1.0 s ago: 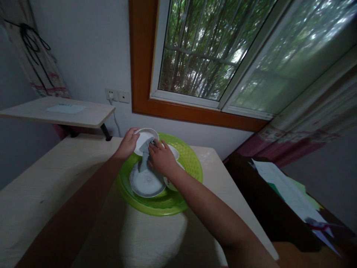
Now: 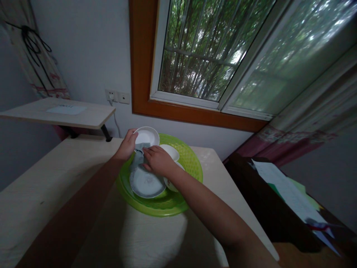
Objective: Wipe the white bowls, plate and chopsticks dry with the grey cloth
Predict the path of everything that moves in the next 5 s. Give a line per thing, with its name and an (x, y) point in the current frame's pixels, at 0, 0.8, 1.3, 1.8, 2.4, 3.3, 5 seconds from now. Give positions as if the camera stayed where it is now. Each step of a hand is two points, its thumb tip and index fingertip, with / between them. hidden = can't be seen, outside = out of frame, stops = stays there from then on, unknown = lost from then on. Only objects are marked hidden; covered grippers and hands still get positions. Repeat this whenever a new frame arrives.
grey cloth: (140, 153) (139, 153) (141, 154) (145, 151) (140, 152) (144, 149) (146, 149)
right hand: (143, 165)/(143, 151) (143, 167)/(141, 152) (144, 161)/(141, 152) (148, 158)/(148, 156) (141, 166)/(139, 152) (142, 164)/(141, 154) (143, 162)/(144, 144)

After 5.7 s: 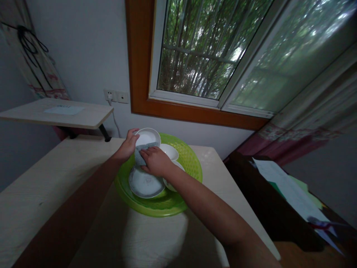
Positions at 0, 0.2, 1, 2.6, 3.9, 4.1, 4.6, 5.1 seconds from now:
grey cloth: (142, 153) (143, 152) (140, 156) (141, 151) (143, 152) (150, 147) (142, 152) (146, 150)
right hand: (141, 167)/(141, 154) (137, 169)/(138, 149) (140, 170)/(145, 157) (145, 156)/(144, 155) (147, 157)/(147, 157) (152, 154)/(152, 154) (144, 162)/(142, 156) (145, 163)/(147, 150)

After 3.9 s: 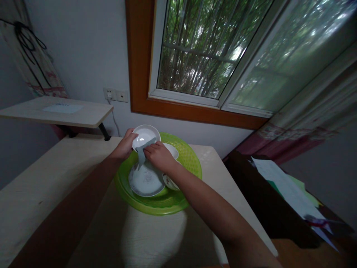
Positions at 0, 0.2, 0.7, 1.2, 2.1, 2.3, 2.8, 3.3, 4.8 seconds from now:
grey cloth: (143, 151) (150, 146) (142, 151) (146, 149) (148, 145) (144, 150) (142, 150) (138, 153) (149, 145)
right hand: (146, 156)/(147, 155) (151, 153)/(152, 153) (144, 161)/(141, 154) (145, 162)/(146, 149) (146, 159)/(148, 147) (143, 164)/(144, 150) (140, 163)/(143, 149) (136, 170)/(137, 151) (149, 154)/(149, 154)

